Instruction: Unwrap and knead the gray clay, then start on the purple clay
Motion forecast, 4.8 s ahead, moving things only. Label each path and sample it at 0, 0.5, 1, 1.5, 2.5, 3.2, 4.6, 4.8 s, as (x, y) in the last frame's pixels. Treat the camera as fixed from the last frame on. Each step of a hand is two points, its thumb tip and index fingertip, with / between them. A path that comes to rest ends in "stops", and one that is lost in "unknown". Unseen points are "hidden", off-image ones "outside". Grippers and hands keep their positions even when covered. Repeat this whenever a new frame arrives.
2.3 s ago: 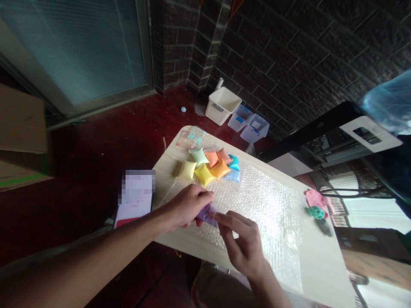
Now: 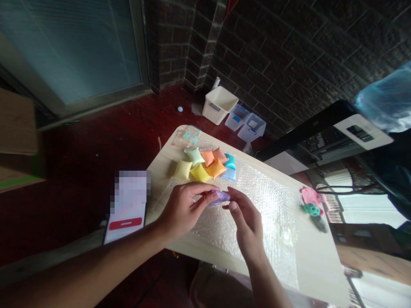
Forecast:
purple clay packet: (219, 198) (230, 197) (227, 194) (223, 195) (210, 209) (209, 211) (208, 221) (208, 222)
left hand: (219, 194)/(222, 191) (221, 195)/(220, 197) (217, 196)/(212, 190) (220, 197)/(218, 182) (210, 215)/(209, 210) (208, 214)/(207, 208) (204, 225)/(206, 213) (207, 230)/(208, 215)
right hand: (228, 202)/(226, 194) (241, 195)/(238, 198) (236, 195)/(237, 187) (230, 197)/(227, 193) (222, 221)/(216, 203) (215, 216)/(209, 204) (201, 232)/(196, 222) (201, 236)/(196, 227)

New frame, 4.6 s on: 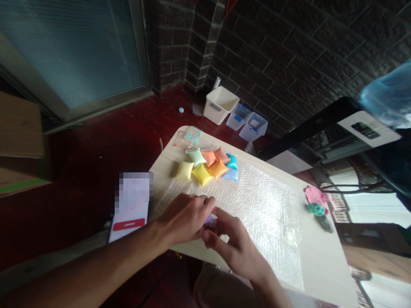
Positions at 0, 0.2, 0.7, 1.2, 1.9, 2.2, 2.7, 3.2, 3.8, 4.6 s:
purple clay packet: (210, 222) (210, 222) (212, 220) (212, 217) (210, 211) (214, 212) (211, 210) (210, 215) (213, 214) (211, 211)
left hand: (206, 225)/(208, 213) (210, 230)/(210, 215) (207, 224)/(213, 213) (204, 216)/(205, 213) (206, 212)/(205, 209) (206, 213)/(206, 211) (207, 209)/(205, 207) (201, 207)/(206, 205) (205, 213)/(211, 208) (202, 216)/(207, 213)
right hand: (203, 233)/(198, 223) (203, 236)/(198, 227) (202, 232)/(202, 224) (206, 234)/(201, 215) (212, 221)/(211, 207) (210, 221)/(214, 210) (213, 221)/(210, 206) (210, 229)/(206, 215) (204, 227)/(203, 213) (205, 227)/(207, 212)

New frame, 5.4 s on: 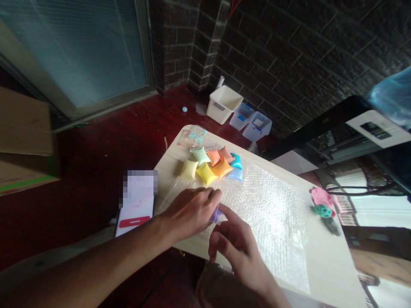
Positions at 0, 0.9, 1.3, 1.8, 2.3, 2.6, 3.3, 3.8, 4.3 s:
purple clay packet: (215, 215) (217, 220) (214, 220) (219, 211) (218, 209) (220, 209) (219, 210) (211, 225) (211, 215)
left hand: (208, 206)/(214, 206) (215, 227)/(216, 214) (211, 223)/(207, 224) (211, 213)/(211, 214) (203, 204)/(209, 207) (205, 201)/(211, 205) (206, 208)/(215, 208) (208, 228)/(209, 226) (211, 219)/(209, 216)
right hand: (213, 232)/(210, 203) (209, 232)/(206, 227) (217, 230)/(209, 218) (220, 221)/(216, 212) (219, 220)/(216, 208) (219, 221)/(216, 204) (210, 224)/(208, 204) (203, 244)/(203, 231) (208, 225)/(206, 213)

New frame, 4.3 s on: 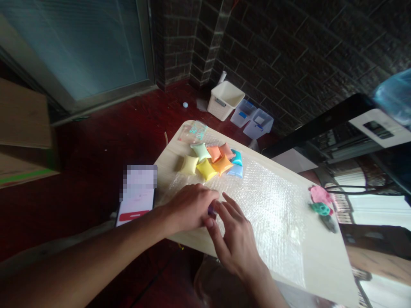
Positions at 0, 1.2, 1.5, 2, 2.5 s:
right hand: (208, 220)/(207, 209) (210, 222)/(208, 205) (208, 229)/(205, 214) (209, 228)/(206, 226) (210, 228)/(206, 219)

